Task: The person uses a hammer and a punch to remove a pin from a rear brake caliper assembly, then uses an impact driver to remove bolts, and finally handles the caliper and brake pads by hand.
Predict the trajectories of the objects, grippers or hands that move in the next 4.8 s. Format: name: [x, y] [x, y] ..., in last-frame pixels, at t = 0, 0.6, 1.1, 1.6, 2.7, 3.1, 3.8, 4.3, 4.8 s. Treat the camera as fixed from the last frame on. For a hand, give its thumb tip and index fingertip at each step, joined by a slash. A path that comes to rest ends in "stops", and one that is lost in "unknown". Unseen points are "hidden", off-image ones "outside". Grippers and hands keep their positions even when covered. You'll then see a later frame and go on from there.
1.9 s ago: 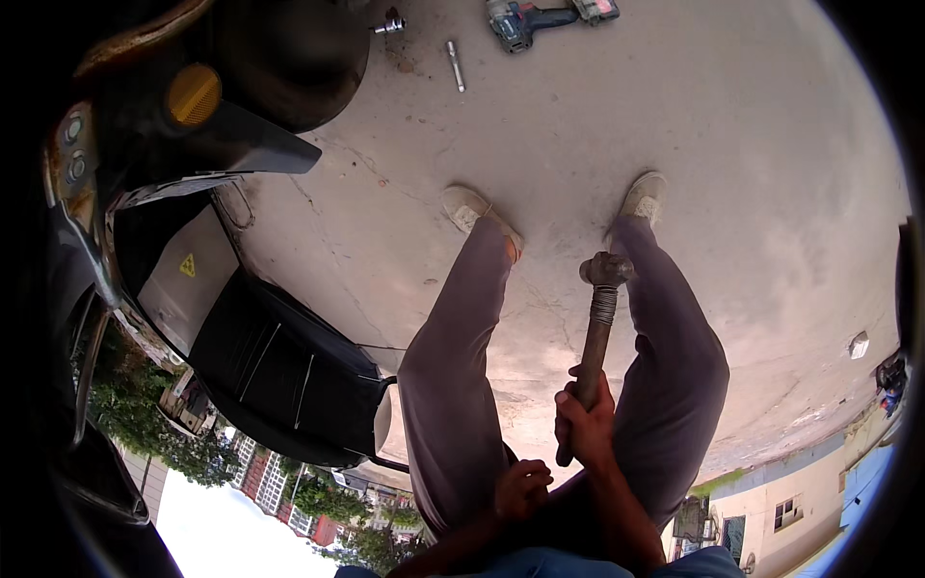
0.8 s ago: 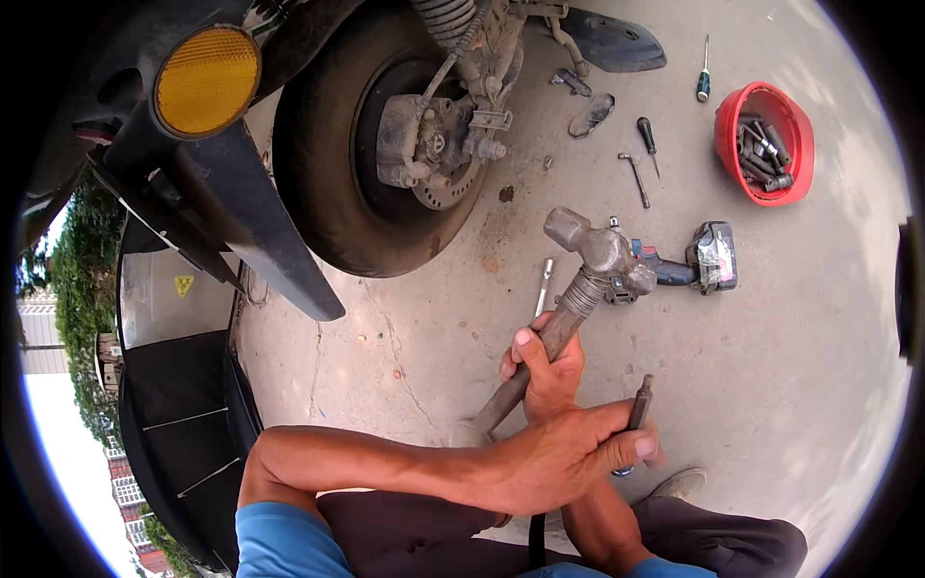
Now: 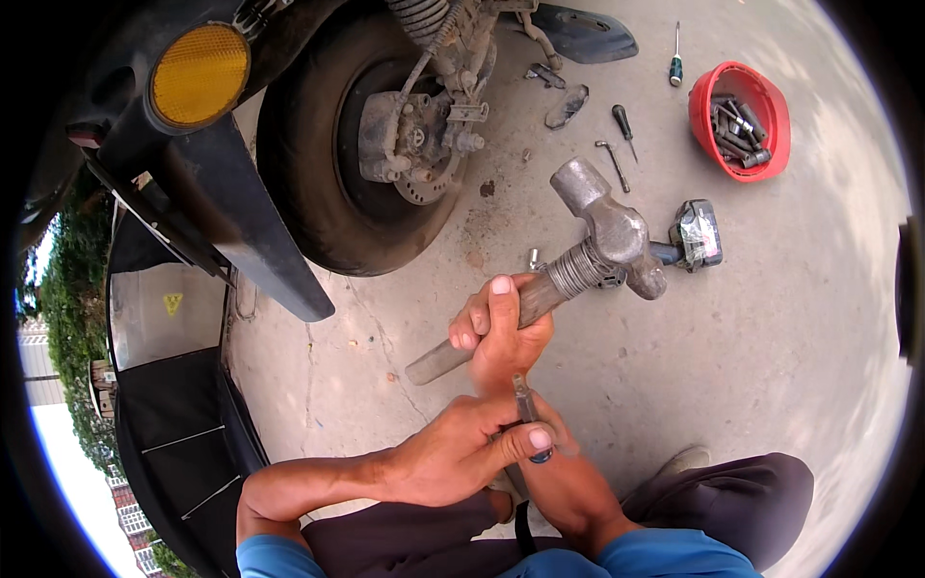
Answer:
ball-peen hammer with wooden handle: [556, 283] [493, 261] [470, 262] [472, 285] [497, 356] [532, 335] [622, 330] [568, 284] [486, 333]
chrome socket with long bit (punch): [529, 416] [533, 423] [532, 408] [566, 390] [491, 184] [484, 178] [480, 173] [469, 183] [479, 178]
left hand: [553, 441]/[561, 438] [548, 444]/[550, 442] [553, 425]/[565, 433] [590, 407]/[596, 416] [475, 171]/[498, 174] [469, 165]/[492, 166] [465, 167]/[482, 167] [458, 174]/[476, 172] [462, 166]/[482, 162]
right hand: [473, 275]/[479, 289] [454, 273]/[464, 283] [446, 276]/[455, 286] [457, 312]/[469, 314] [498, 364]/[500, 345] [507, 354]/[516, 359] [599, 300]/[587, 323] [540, 288]/[548, 307] [486, 349]/[499, 332]

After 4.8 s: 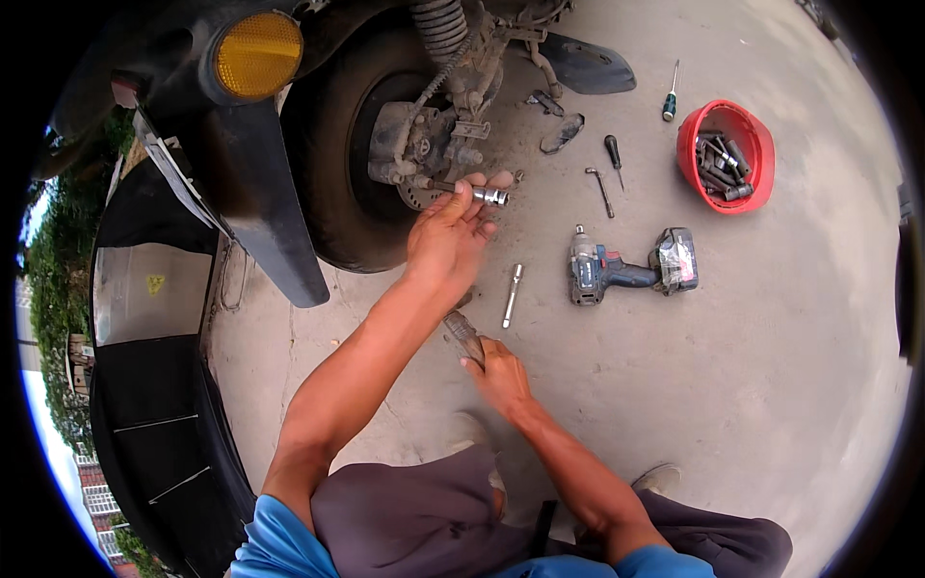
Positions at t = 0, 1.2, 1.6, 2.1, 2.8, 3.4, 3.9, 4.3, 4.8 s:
cordless impact driver: [626, 272] [568, 273] [565, 253] [547, 277] stops
left hand: [460, 179]/[478, 178] [458, 183]/[477, 183] [457, 187]/[479, 186] [451, 214]/[471, 203] [426, 219]/[447, 201] [426, 215]/[445, 200] stops
right hand: [467, 358]/[481, 343] [542, 264]/[542, 261] [534, 256]/[538, 242] [520, 270]/[533, 270] stops

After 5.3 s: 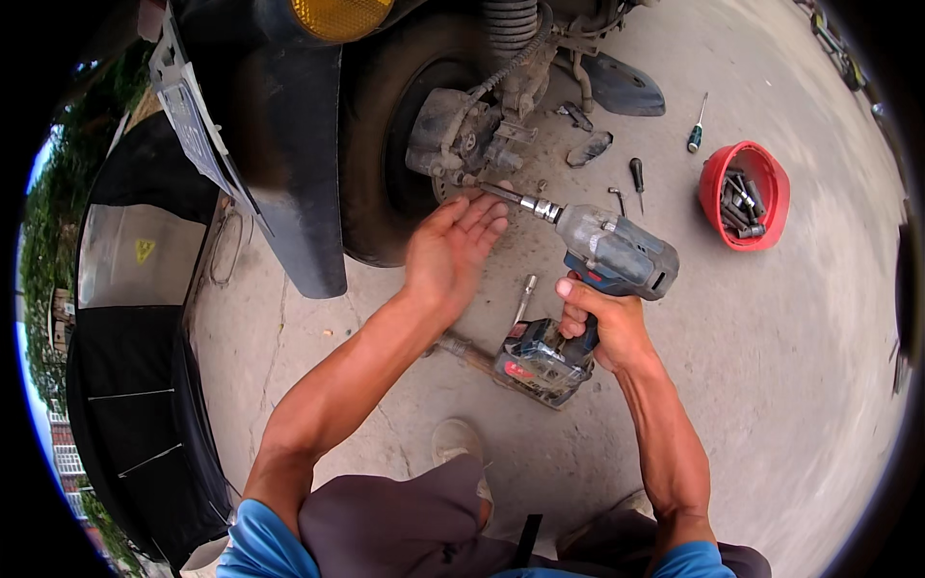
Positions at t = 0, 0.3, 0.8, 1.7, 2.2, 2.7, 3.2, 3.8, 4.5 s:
chrome socket with long bit (punch): [523, 201] [521, 205] [525, 208] [520, 208] [567, 243] [593, 273] stops
cordless impact driver: [591, 296] [587, 300] [599, 303] [588, 301] [634, 307] [628, 343] stops
grey brake caliper: [447, 134] [447, 134] [447, 134] [447, 134] [447, 134] [447, 134] [447, 134] [447, 105] [587, 202]
left hand: [460, 200]/[482, 190] [459, 178]/[485, 173] [467, 174]/[488, 174] [446, 177]/[480, 172] [539, 219]/[557, 222] [550, 228]/[533, 220] [475, 196]/[432, 140] [458, 165]/[436, 129] [605, 276]/[620, 256]
right hand: [560, 284]/[570, 282] [558, 287]/[566, 287] [574, 296]/[574, 291] [557, 293]/[565, 288] [605, 316]/[614, 299] [622, 359]/[621, 319] [528, 238]/[562, 201] [455, 101]/[484, 111] [617, 169]/[603, 160]

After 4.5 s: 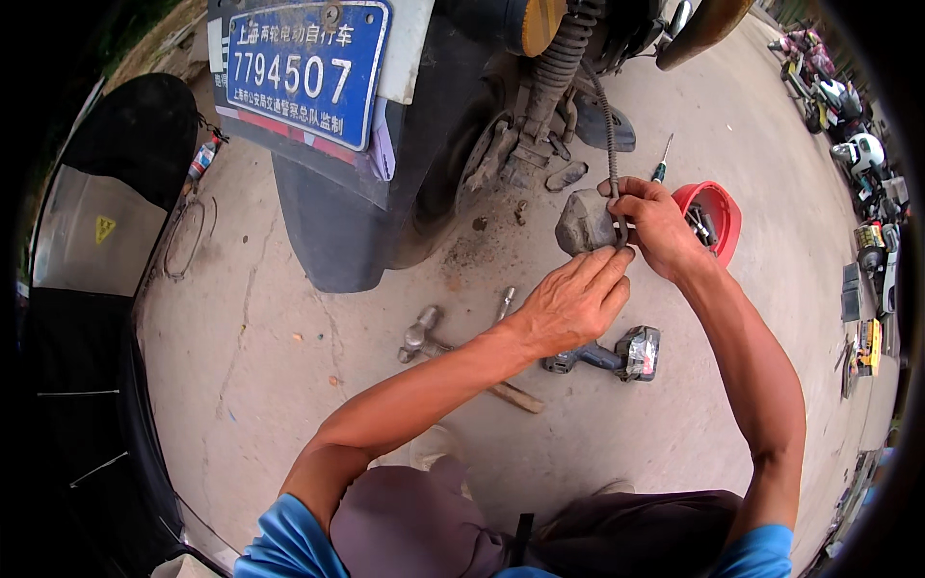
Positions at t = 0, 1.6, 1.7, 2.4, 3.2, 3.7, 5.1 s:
grey brake caliper: [591, 224] [626, 180] [627, 177] [618, 176] [603, 173] [608, 180] [626, 225]
left hand: [600, 288]/[617, 271] [611, 140]/[620, 154] [613, 138]/[622, 153] [596, 134]/[619, 175] [569, 126]/[606, 181] [584, 133]/[609, 190] [632, 220]/[598, 211]
right hand: [615, 199]/[601, 190] [663, 202]/[642, 166] [662, 207]/[643, 162] [643, 213]/[630, 161] [628, 200]/[621, 164] [630, 213]/[624, 172] [623, 266]/[635, 189]

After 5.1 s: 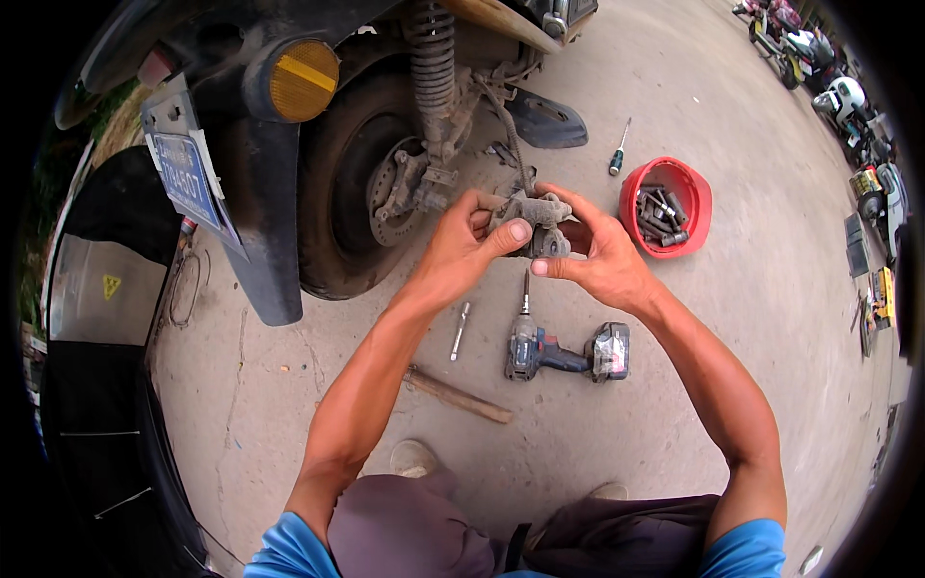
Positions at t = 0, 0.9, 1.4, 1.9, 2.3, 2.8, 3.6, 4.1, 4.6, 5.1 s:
grey brake caliper: [530, 224] [513, 261] [481, 259] [468, 256] [480, 264] [463, 270] [512, 253] [577, 217] [589, 203] [590, 202]
left hand: [528, 217]/[510, 215] [527, 308]/[499, 224] [477, 293]/[472, 222] [453, 283]/[464, 219] [479, 265]/[467, 229] [449, 242]/[462, 234] [474, 219]/[495, 226] [469, 236]/[484, 232] [428, 320]/[415, 305] [427, 331]/[409, 297]
right hand: [537, 266]/[546, 184] [528, 303]/[531, 245] [501, 316]/[511, 244] [480, 311]/[503, 237] [491, 298]/[498, 255] [492, 291]/[486, 266] [509, 267]/[537, 230] [600, 198]/[571, 205] [612, 187]/[579, 187] [612, 186]/[576, 190]

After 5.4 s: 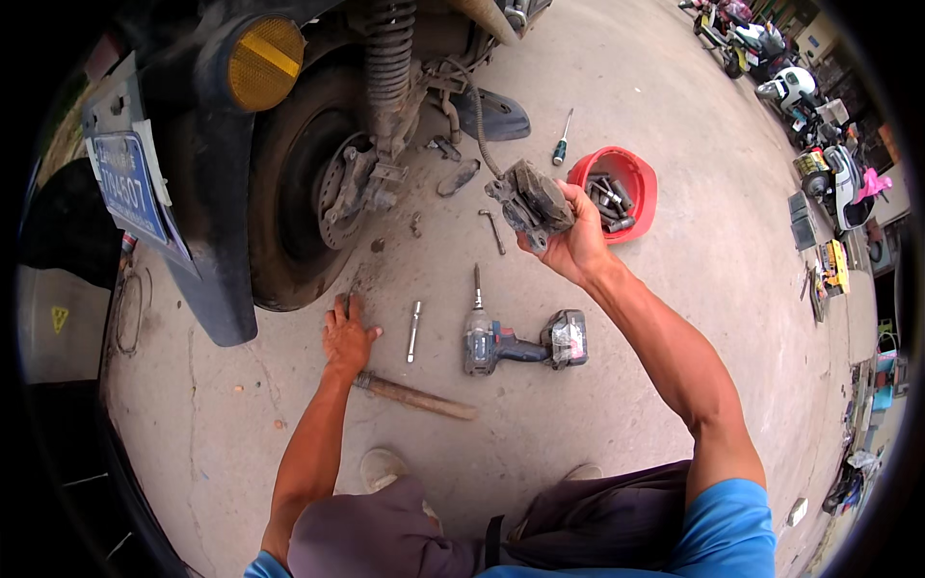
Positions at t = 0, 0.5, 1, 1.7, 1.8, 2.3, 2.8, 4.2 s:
grey brake caliper: [532, 202] [528, 212] [518, 226] [460, 262] [461, 262] [458, 263] [477, 265] [452, 262]
right hand: [562, 180]/[525, 184] [555, 189]/[524, 196] [539, 206]/[512, 216] [458, 280]/[488, 239] [457, 280]/[487, 243] [456, 281]/[487, 250] [472, 282]/[508, 250] [446, 282]/[473, 247]

